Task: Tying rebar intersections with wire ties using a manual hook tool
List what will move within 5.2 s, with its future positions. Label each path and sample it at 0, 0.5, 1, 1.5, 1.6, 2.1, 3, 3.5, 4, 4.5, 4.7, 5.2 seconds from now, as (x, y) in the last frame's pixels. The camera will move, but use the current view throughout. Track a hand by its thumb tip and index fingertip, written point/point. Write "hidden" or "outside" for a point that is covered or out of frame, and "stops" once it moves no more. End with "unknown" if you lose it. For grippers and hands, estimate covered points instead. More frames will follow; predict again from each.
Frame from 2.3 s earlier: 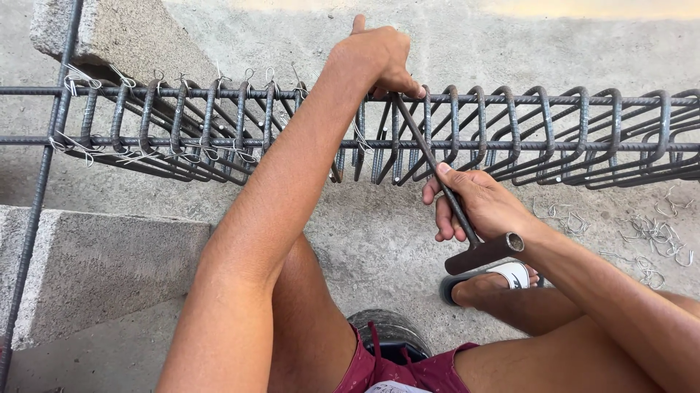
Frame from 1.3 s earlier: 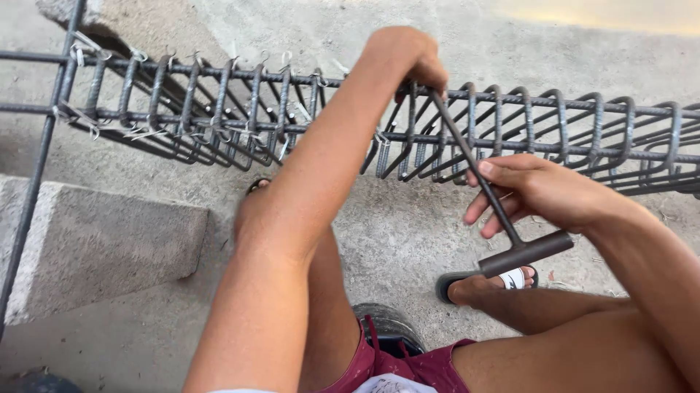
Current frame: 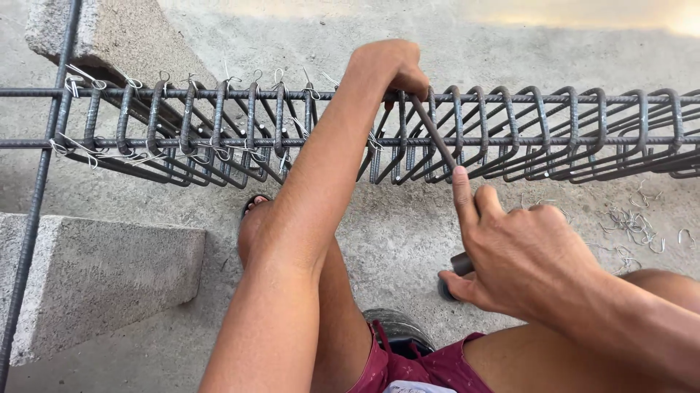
T-handled steel hook tool: (453, 166) (446, 171) (441, 178) (447, 178) (450, 177) (441, 188) (450, 181) (454, 178) (446, 183) (448, 182) (451, 181) (449, 167)
thin silver wire tie: hidden hidden hidden hidden hidden (392, 91) (394, 99) (397, 96) (398, 98) (398, 101) (398, 104) (393, 97)
left hand: (419, 104)/(406, 99) (416, 101)/(407, 95) (413, 99)/(399, 93) (412, 93)/(396, 91) (414, 92)/(400, 91) (403, 89)/(387, 88) (395, 100)/(389, 102) (403, 96)/(391, 91) (405, 86)/(385, 96) (394, 88)/(390, 96) (393, 88)/(386, 98) (395, 88)/(381, 85)
right hand: (440, 262)/(466, 164) (440, 239)/(457, 175) (444, 243)/(454, 186) (457, 255)/(467, 193) (457, 258)/(469, 194) (462, 261)/(461, 199) (454, 284)/(471, 189) (454, 283)/(474, 186) (460, 263)/(468, 193) (470, 268)/(471, 193) (483, 270)/(468, 195) (483, 251)/(473, 179)

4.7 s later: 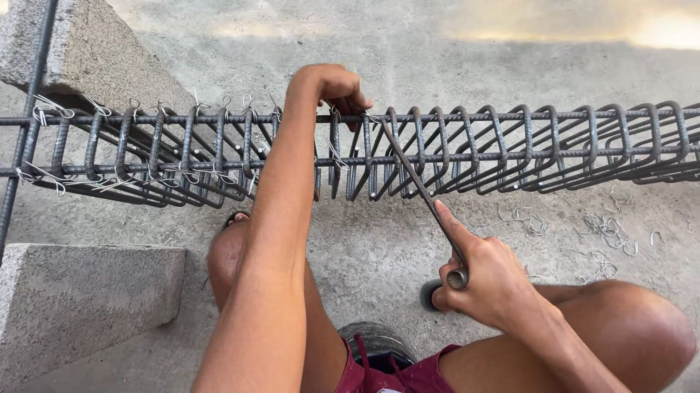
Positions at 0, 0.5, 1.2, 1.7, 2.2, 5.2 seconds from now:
T-handled steel hook tool: (422, 192) (419, 179) (459, 132) (454, 141) (448, 147) (529, 261)
thin silver wire tie: (374, 118) (369, 110) hidden hidden (366, 97) (366, 97)
left hand: (368, 103)/(361, 113) (369, 103)/(356, 101) (380, 117)/(348, 107) (360, 109)/(352, 104) (356, 90)/(348, 89) (362, 233)/(344, 225)
right hand: (455, 278)/(440, 206) (454, 260)/(443, 190) (502, 198)/(482, 144) (497, 199)/(475, 153) (495, 212)/(472, 159) (649, 288)/(620, 270)

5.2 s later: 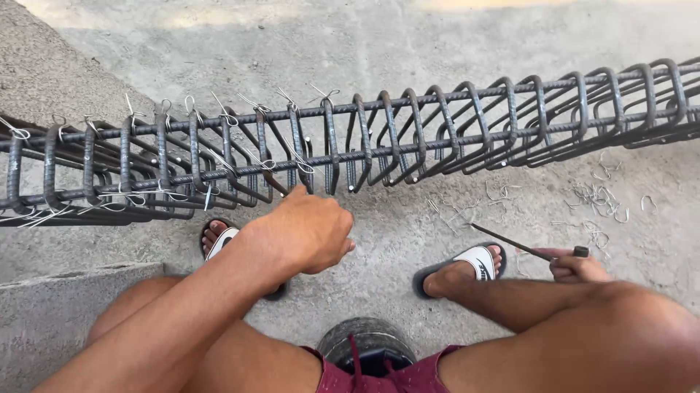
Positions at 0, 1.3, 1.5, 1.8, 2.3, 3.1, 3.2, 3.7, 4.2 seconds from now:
T-handled steel hook tool: (523, 247) (533, 220) (535, 215) (520, 216) (531, 208) (511, 209) (507, 215) (521, 228) (538, 108)
thin silver wire tie: hidden hidden hidden hidden hidden (401, 231) (399, 225) (375, 317) (411, 198)
left hand: (343, 248)/(325, 238) (354, 248)/(346, 249) (327, 249)/(326, 240) (369, 251)/(364, 250) (378, 203)/(367, 206) (397, 227)/(402, 233) (406, 229)/(412, 234) (380, 342)/(376, 336) (382, 225)/(373, 230)

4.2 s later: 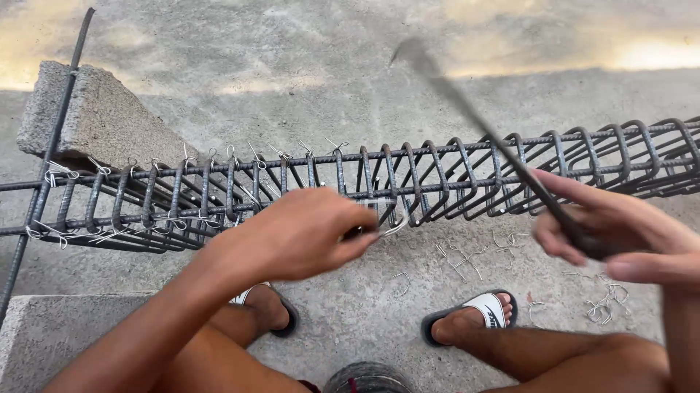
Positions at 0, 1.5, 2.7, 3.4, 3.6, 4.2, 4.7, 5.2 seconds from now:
T-handled steel hook tool: (501, 147) (429, 148) (403, 164) (394, 217) (394, 234) (396, 231) (419, 185) (424, 192)
thin silver wire tie: (396, 225) (405, 203) (399, 216) (409, 247) (412, 253) (418, 242) (422, 223) (424, 235)
left hand: (370, 249)/(363, 253) (404, 190)/(405, 226) (387, 205)/(390, 235) (395, 239)/(397, 287) (400, 250)/(391, 294) (407, 240)/(384, 272) (412, 225)/(384, 260) (419, 234)/(404, 274)
right hand: (599, 268)/(522, 185) (430, 191)/(447, 232) (415, 208)/(440, 241) (426, 249)/(459, 261) (429, 251)/(460, 262) (439, 237)/(438, 238) (443, 223)/(449, 230) (438, 240)/(444, 252)

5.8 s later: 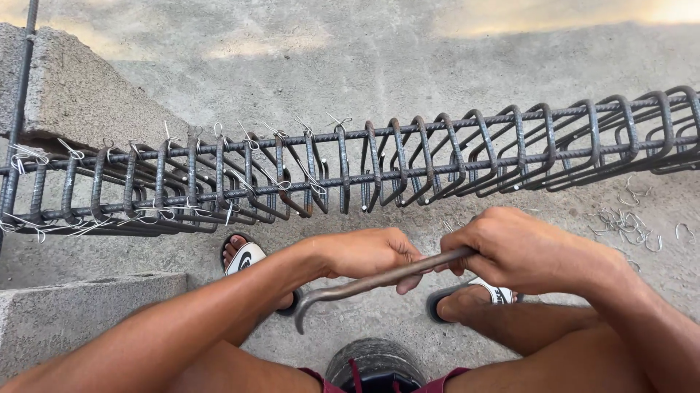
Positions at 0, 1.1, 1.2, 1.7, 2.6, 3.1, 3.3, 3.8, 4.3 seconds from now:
T-handled steel hook tool: (399, 273) (406, 237) (400, 236) (400, 242) (366, 224) (384, 173) (371, 186) (395, 188) (385, 159)
thin silver wire tie: hidden (426, 231) (426, 230) (422, 229) (412, 208) (417, 198) (413, 203) (441, 211) (448, 194)
left hand: (412, 272)/(400, 296) (406, 237)/(403, 257) (400, 240)/(401, 258) (401, 224)/(397, 243) (410, 179)/(391, 223) (417, 172)/(397, 208) (409, 179)/(387, 215) (408, 191)/(385, 209) (422, 188)/(398, 205)
right hand: (476, 265)/(472, 275) (483, 240)/(474, 246) (475, 239)/(475, 251) (474, 246)/(461, 254) (433, 228)/(436, 223) (425, 214)/(432, 218) (422, 215)/(433, 212) (445, 249)/(437, 221) (436, 196)/(443, 220)

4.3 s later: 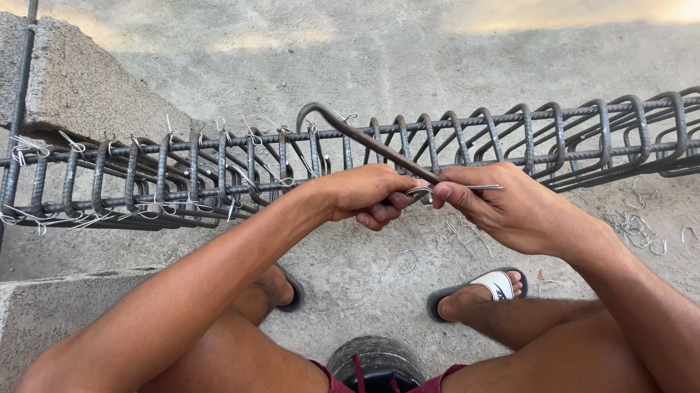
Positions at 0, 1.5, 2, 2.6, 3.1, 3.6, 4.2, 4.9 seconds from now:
T-handled steel hook tool: (385, 152) (417, 106) (405, 137) (392, 92) (397, 111) (411, 156) (425, 173) (420, 194)
thin silver wire tie: (448, 188) (429, 158) (420, 158) (409, 139) (410, 130) (420, 173) (400, 183) (386, 203)
left hand: (423, 181)/(398, 199) (412, 146)/(379, 181) (417, 138)/(393, 168) (394, 117)/(386, 161) (393, 120)/(379, 156) (401, 162)/(377, 194) (353, 156)/(343, 168) (338, 165)/(333, 170)
right hand: (437, 190)/(443, 215) (450, 158)/(460, 177) (432, 161)/(455, 173) (419, 140)/(449, 151) (421, 142)/(435, 146) (448, 182)/(444, 183) (431, 206)/(429, 208) (413, 227)/(411, 221)

